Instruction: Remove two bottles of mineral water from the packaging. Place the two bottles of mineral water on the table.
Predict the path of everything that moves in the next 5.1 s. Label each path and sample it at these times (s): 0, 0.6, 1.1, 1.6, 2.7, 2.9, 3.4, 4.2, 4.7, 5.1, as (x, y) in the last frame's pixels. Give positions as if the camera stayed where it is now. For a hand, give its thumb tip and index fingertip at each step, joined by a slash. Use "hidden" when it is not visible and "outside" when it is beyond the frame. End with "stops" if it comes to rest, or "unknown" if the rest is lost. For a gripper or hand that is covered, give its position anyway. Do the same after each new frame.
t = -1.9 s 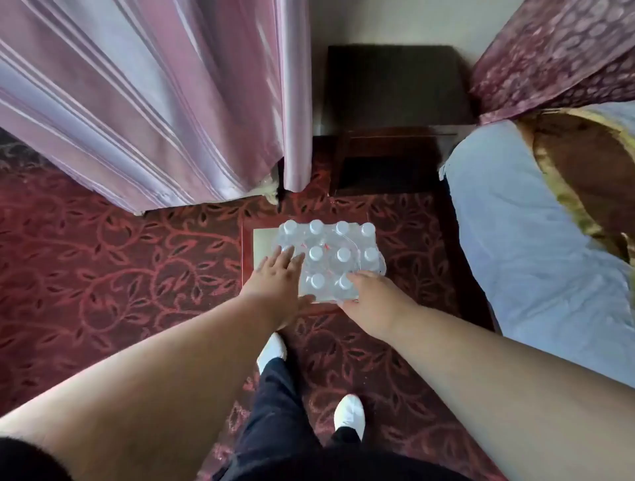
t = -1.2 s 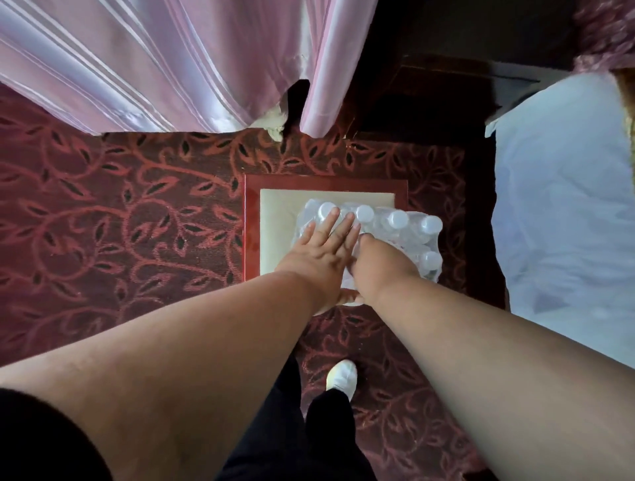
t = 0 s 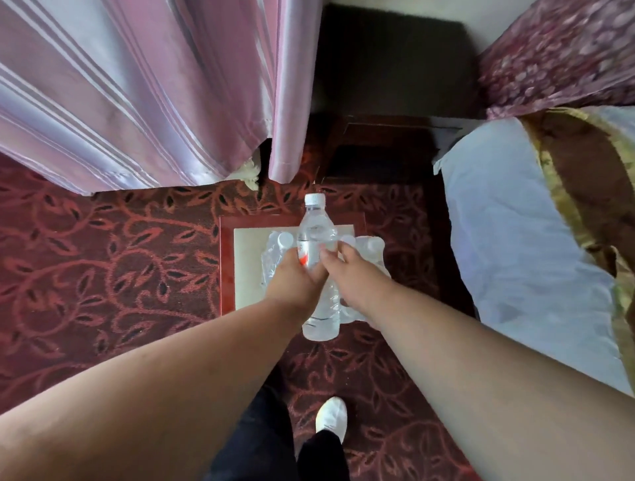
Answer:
clear water bottle with white cap and red-white label: (319, 268) (315, 262) (316, 256) (318, 253) (316, 255) (319, 265) (357, 255) hidden hidden hidden
clear water bottle with white cap and red-white label: hidden hidden (352, 278) (379, 271) (349, 272) (352, 272) (435, 259) hidden hidden hidden
left hand: (331, 255)/(311, 262) (322, 248)/(288, 232) (325, 245)/(289, 230) (324, 244)/(289, 228) (327, 245)/(291, 230) (328, 241)/(299, 234) (367, 217)/(349, 215) unknown
right hand: (320, 247)/(324, 238) (337, 275)/(345, 267) (349, 270)/(365, 268) (416, 261)/(416, 254) (360, 237)/(352, 251) (345, 255)/(350, 250) (410, 245)/(405, 215) unknown

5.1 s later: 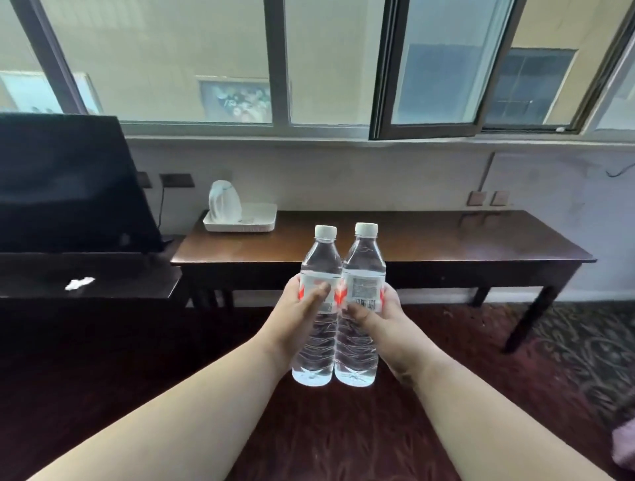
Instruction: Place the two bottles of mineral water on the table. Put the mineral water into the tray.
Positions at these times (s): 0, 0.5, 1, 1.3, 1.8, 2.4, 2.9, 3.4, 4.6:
clear water bottle with white cap and red-white label: (319, 306) (288, 220) (255, 196) (249, 213) (248, 222) (245, 218) (244, 215) (246, 219) (248, 220)
clear water bottle with white cap and red-white label: (361, 305) (315, 203) (271, 188) (261, 204) (260, 213) (255, 214) (255, 214) (255, 214) (263, 209)
left hand: (335, 280)/(344, 275) (296, 211)/(287, 206) (260, 199)/(258, 187) (251, 216)/(249, 206) (250, 224)/(245, 213) (247, 224)/(245, 214) (246, 223)/(243, 213) (244, 224)/(243, 217) (262, 197)/(268, 199)
right hand: (344, 302)/(361, 274) (308, 207)/(305, 198) (267, 197)/(274, 188) (258, 212)/(267, 206) (255, 223)/(265, 217) (235, 200)/(249, 200) (242, 199)/(246, 198) (246, 204)/(242, 202) (269, 221)/(271, 208)

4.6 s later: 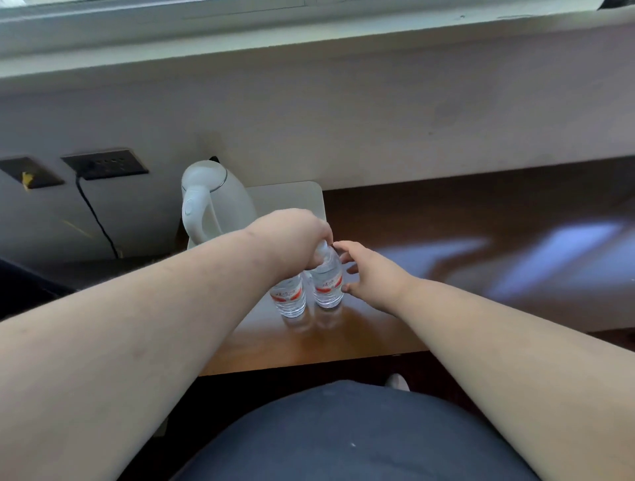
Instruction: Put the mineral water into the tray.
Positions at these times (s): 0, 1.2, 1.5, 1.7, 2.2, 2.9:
clear water bottle with white cap and red-white label: (288, 291) (283, 283) (283, 276) (271, 226) (261, 163) (256, 167)
clear water bottle with white cap and red-white label: (326, 275) (317, 278) (316, 269) (307, 220) (286, 160) (281, 162)
left hand: (319, 246)/(330, 237) (285, 302)/(267, 254) (287, 285)/(283, 247) (275, 237)/(272, 205) (259, 168)/(252, 158) (255, 168)/(249, 162)
right hand: (338, 287)/(334, 246) (316, 296)/(317, 258) (306, 281)/(310, 256) (298, 233)/(301, 221) (277, 171)/(287, 155) (274, 172)/(288, 157)

